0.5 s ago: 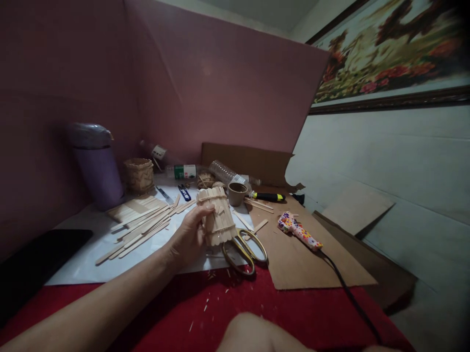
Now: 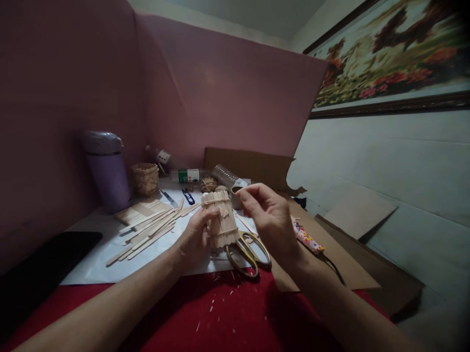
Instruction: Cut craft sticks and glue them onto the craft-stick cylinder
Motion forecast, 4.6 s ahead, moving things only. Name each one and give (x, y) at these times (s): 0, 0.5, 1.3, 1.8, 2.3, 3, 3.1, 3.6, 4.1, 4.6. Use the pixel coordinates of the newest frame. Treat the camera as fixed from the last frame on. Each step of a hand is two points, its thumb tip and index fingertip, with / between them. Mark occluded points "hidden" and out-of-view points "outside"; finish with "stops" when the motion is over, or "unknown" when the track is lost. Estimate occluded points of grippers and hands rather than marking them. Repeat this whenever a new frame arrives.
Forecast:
small cut craft-stick piece: (237, 193) (229, 216) (238, 212) (232, 216) (231, 218) stops
right hand: (242, 199)/(237, 208) (234, 220)/(229, 217) (239, 212)/(240, 214) (234, 216)/(234, 216) (233, 219)/(232, 219) stops

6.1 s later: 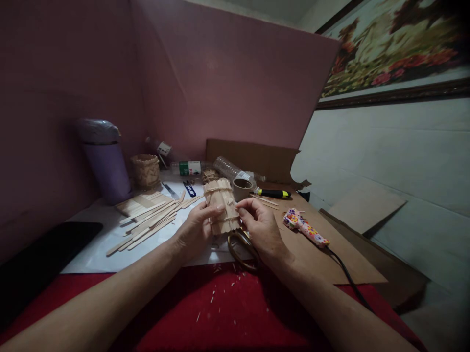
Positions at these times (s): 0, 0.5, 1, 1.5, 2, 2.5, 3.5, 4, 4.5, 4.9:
left hand: (227, 207)/(228, 199) (228, 209)/(230, 202) (228, 210)/(231, 202) (229, 210)/(230, 203) (229, 211)/(231, 202) (230, 211)/(230, 202) (230, 210)/(233, 201) (232, 211)/(234, 203) (236, 212)/(233, 202) (233, 208)/(231, 201)

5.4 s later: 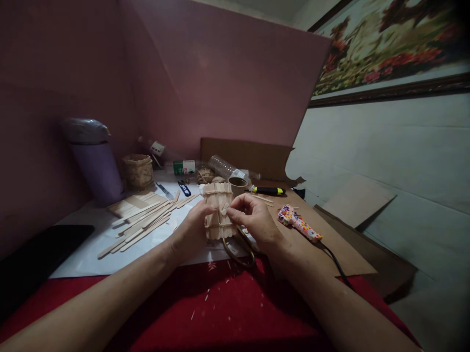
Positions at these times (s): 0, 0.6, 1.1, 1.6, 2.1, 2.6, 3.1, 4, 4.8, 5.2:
right hand: (226, 210)/(233, 211) (224, 210)/(234, 208) (225, 206)/(232, 207) (230, 205)/(234, 192) (226, 206)/(236, 193) (226, 205)/(234, 193) (226, 205)/(234, 194) (226, 205)/(235, 192) (226, 206)/(233, 193) (232, 200)/(235, 192)

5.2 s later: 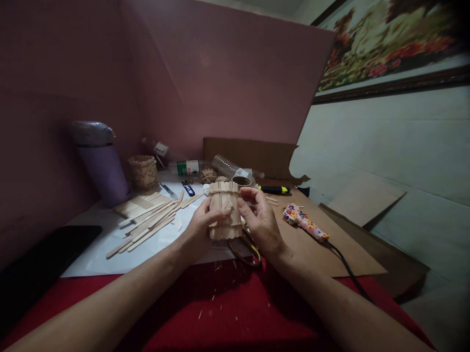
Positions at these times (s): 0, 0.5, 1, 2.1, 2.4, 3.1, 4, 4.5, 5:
left hand: (234, 209)/(230, 196) (232, 210)/(227, 196) (233, 213)/(222, 192) (230, 209)/(228, 195) (230, 209)/(228, 195) (228, 211)/(230, 198) stops
right hand: (237, 199)/(239, 191) (236, 203)/(238, 203) (231, 206)/(234, 211) (240, 199)/(243, 198) (240, 201)/(238, 201) (237, 202)/(238, 201) (236, 204)/(236, 204) stops

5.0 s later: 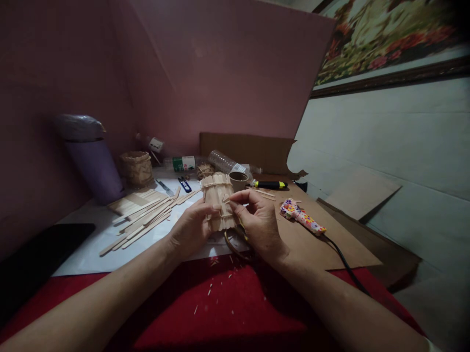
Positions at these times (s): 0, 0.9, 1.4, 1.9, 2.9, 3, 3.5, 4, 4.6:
right hand: (230, 202)/(229, 201) (229, 202)/(229, 203) (230, 201)/(229, 201) (231, 202)/(230, 202) (228, 206)/(228, 205) (227, 207)/(228, 206) (227, 208)/(225, 211) (225, 206)/(227, 214) (231, 200)/(226, 198)

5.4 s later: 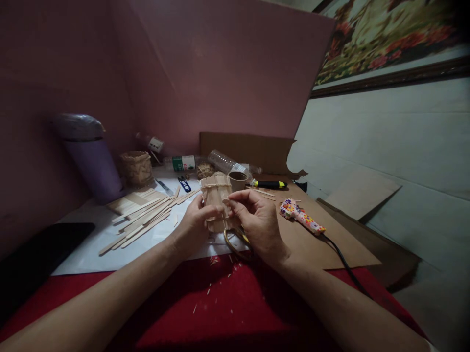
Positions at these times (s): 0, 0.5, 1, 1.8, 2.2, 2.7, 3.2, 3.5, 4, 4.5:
left hand: (227, 207)/(223, 192) (230, 209)/(225, 192) (227, 200)/(225, 190) (225, 200)/(223, 191) (226, 202)/(224, 191) (227, 206)/(226, 191) (222, 198)/(226, 191) (224, 198)/(225, 191) (222, 194)/(225, 192) (220, 195)/(224, 193)
right hand: (228, 201)/(228, 200) (229, 203)/(227, 206) (233, 201)/(229, 201) (228, 203)/(227, 205) (227, 205)/(227, 208) (226, 204)/(229, 206) (226, 206)/(226, 211) (226, 206)/(225, 210) (234, 199)/(238, 192) (218, 208)/(225, 192)

